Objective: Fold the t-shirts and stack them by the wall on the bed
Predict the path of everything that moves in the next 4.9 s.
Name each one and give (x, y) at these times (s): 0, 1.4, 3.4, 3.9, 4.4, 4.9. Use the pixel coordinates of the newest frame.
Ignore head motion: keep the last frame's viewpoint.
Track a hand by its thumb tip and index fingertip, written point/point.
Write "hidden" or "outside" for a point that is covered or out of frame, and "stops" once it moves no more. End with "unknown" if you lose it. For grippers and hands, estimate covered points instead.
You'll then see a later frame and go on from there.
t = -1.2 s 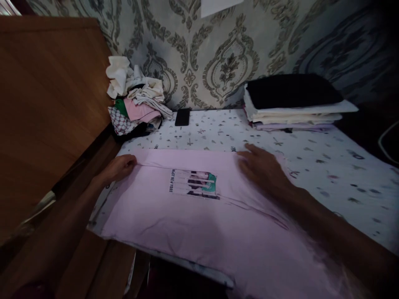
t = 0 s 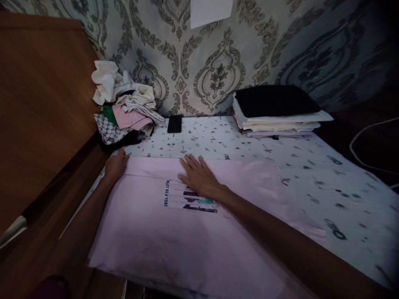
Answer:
pink t-shirt with graphic print: (196, 212) (175, 207) (196, 192) (196, 193) (180, 190) (175, 178)
right hand: (178, 175)/(181, 160) outside (319, 230)/(316, 235) (317, 232)/(313, 236) (320, 239)/(316, 239) (333, 249)/(338, 259)

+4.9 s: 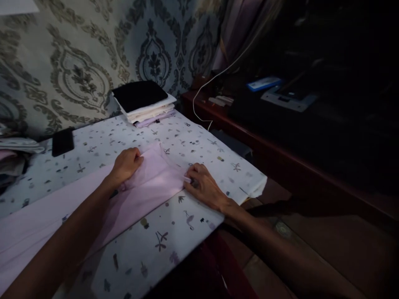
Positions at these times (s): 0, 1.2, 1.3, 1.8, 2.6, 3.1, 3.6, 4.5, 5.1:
pink t-shirt with graphic print: (84, 203) (86, 197) (88, 196) (99, 211) (90, 222) (96, 217) (97, 214) (108, 204) (104, 205)
left hand: (141, 157)/(139, 159) (133, 155)/(131, 156) (134, 154)/(132, 156) (125, 165)/(123, 166) (118, 179)/(113, 173) (120, 179)/(112, 176) (112, 178)/(108, 171) (85, 220)/(76, 197) outside
right hand: (185, 181)/(188, 186) (196, 165)/(192, 175) (202, 164)/(195, 172) (193, 172)/(192, 178) (190, 174)/(190, 178) (192, 178)/(190, 178) (184, 172)/(177, 171) (115, 182)/(113, 171) (108, 192)/(108, 179)

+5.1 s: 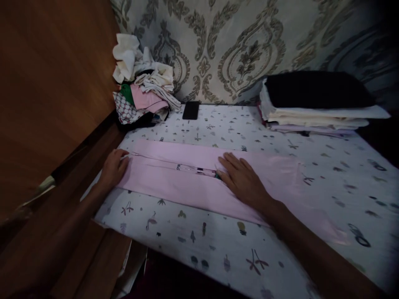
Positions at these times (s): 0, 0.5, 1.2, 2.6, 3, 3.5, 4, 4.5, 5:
pink t-shirt with graphic print: (206, 179) (205, 178) (205, 178) (204, 182) (211, 185) (206, 182) (185, 173) (178, 174) (180, 174)
left hand: (128, 157)/(129, 154) (127, 170)/(122, 174) (131, 149)/(128, 156) (279, 153)/(279, 149) (290, 161)/(292, 159) (267, 134)/(264, 129) (201, 141)/(203, 136) (195, 147)/(192, 143) (187, 147)/(187, 144)
right hand: (218, 172)/(217, 159) (219, 172)/(218, 160) (218, 172)/(217, 159) (360, 232)/(350, 231) (354, 237)/(374, 257) (312, 215)/(323, 229) (199, 197)/(205, 199) (189, 200)/(191, 203) (175, 203)/(174, 197)

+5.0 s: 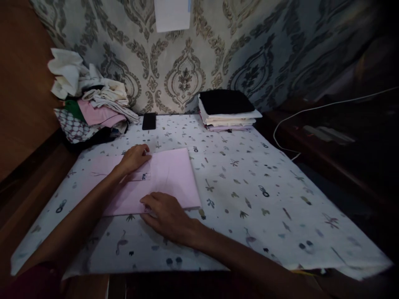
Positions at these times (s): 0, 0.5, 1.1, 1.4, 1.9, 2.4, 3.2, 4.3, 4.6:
pink t-shirt with graphic print: (147, 183) (136, 182) (140, 182) (139, 183) (140, 181) (142, 181) (139, 181) stops
left hand: (149, 155)/(149, 153) (172, 164)/(168, 153) (186, 175)/(180, 158) (185, 176)/(179, 157) (185, 176)/(178, 158) (186, 175)/(179, 158) (187, 194)/(193, 184) (188, 199)/(192, 182) (183, 191)/(182, 173)
right hand: (143, 212)/(141, 207) (178, 161)/(177, 153) (185, 148)/(186, 152) (183, 151)/(185, 152) (182, 150)/(185, 149) (196, 156)/(193, 156) (192, 221)/(196, 214) (210, 210)/(204, 212) (195, 178)/(195, 172)

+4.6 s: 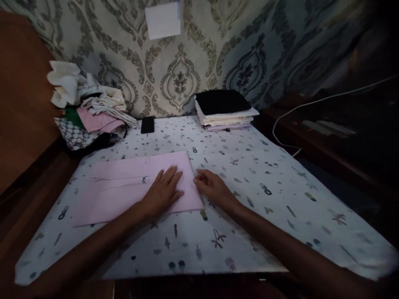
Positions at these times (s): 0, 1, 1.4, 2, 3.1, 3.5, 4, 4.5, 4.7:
pink t-shirt with graphic print: (138, 187) (174, 185) (203, 187) (168, 191) (160, 187) (159, 187) (161, 186) stops
left hand: (183, 192)/(182, 174) (215, 181)/(211, 165) (236, 177)/(228, 161) (150, 157)/(166, 167) (145, 181)/(149, 169) (147, 167)/(145, 170) (148, 173)/(148, 165) (161, 156)/(163, 151) (181, 154)/(181, 154)
right hand: (194, 178)/(194, 173) (213, 170)/(211, 164) (239, 161)/(235, 158) (159, 169)/(158, 162) (166, 198)/(159, 192) (167, 205)/(157, 199) (151, 221)/(141, 207) (148, 223)/(140, 208) (148, 224)/(140, 208)

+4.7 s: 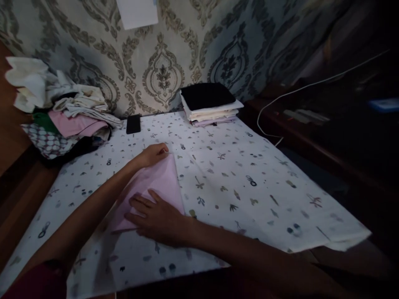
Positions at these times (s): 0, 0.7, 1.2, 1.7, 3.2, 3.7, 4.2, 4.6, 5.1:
left hand: (167, 154)/(168, 154) (173, 152)/(172, 152) (171, 150)/(173, 144) (155, 226)/(164, 218) (172, 250)/(182, 235) (78, 187)/(76, 181) (96, 177)/(93, 167) (81, 175)/(79, 169) (146, 171)/(143, 160)
right hand: (136, 231)/(126, 215) (137, 229)/(128, 214) (137, 231)/(128, 216) (160, 171)/(152, 172) (159, 171)/(152, 164) (249, 146)/(248, 142) unknown

